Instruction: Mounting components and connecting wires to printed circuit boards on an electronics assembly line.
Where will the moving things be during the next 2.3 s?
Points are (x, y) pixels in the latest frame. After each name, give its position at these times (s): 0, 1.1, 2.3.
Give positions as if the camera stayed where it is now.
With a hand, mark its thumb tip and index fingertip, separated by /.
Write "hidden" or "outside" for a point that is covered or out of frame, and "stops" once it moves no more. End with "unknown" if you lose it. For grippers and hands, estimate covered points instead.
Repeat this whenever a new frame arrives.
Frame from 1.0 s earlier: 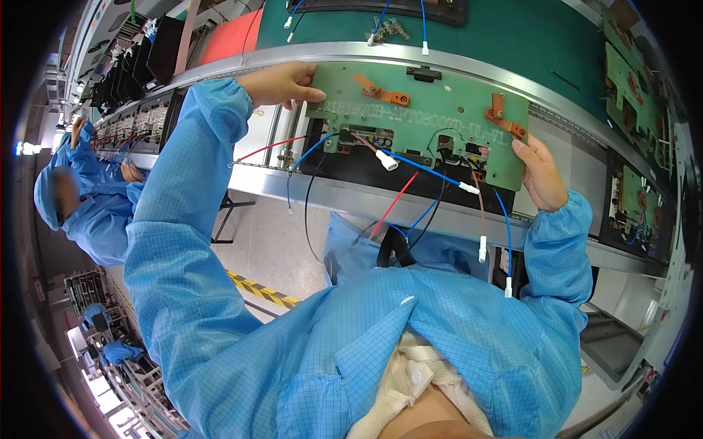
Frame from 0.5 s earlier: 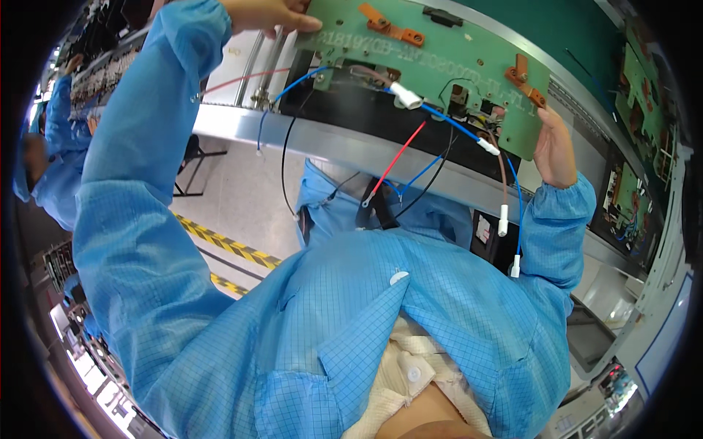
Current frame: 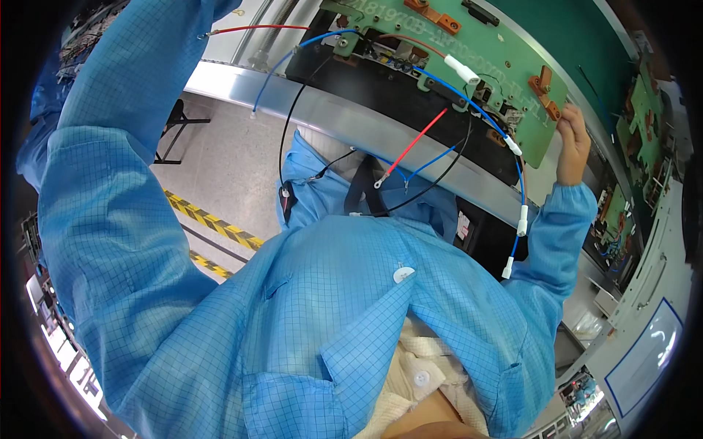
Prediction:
left hand: outside (332, 1)/outside (342, 1)/outside
right hand: (562, 122)/(551, 108) (527, 114)/(524, 82) (523, 100)/(553, 61)

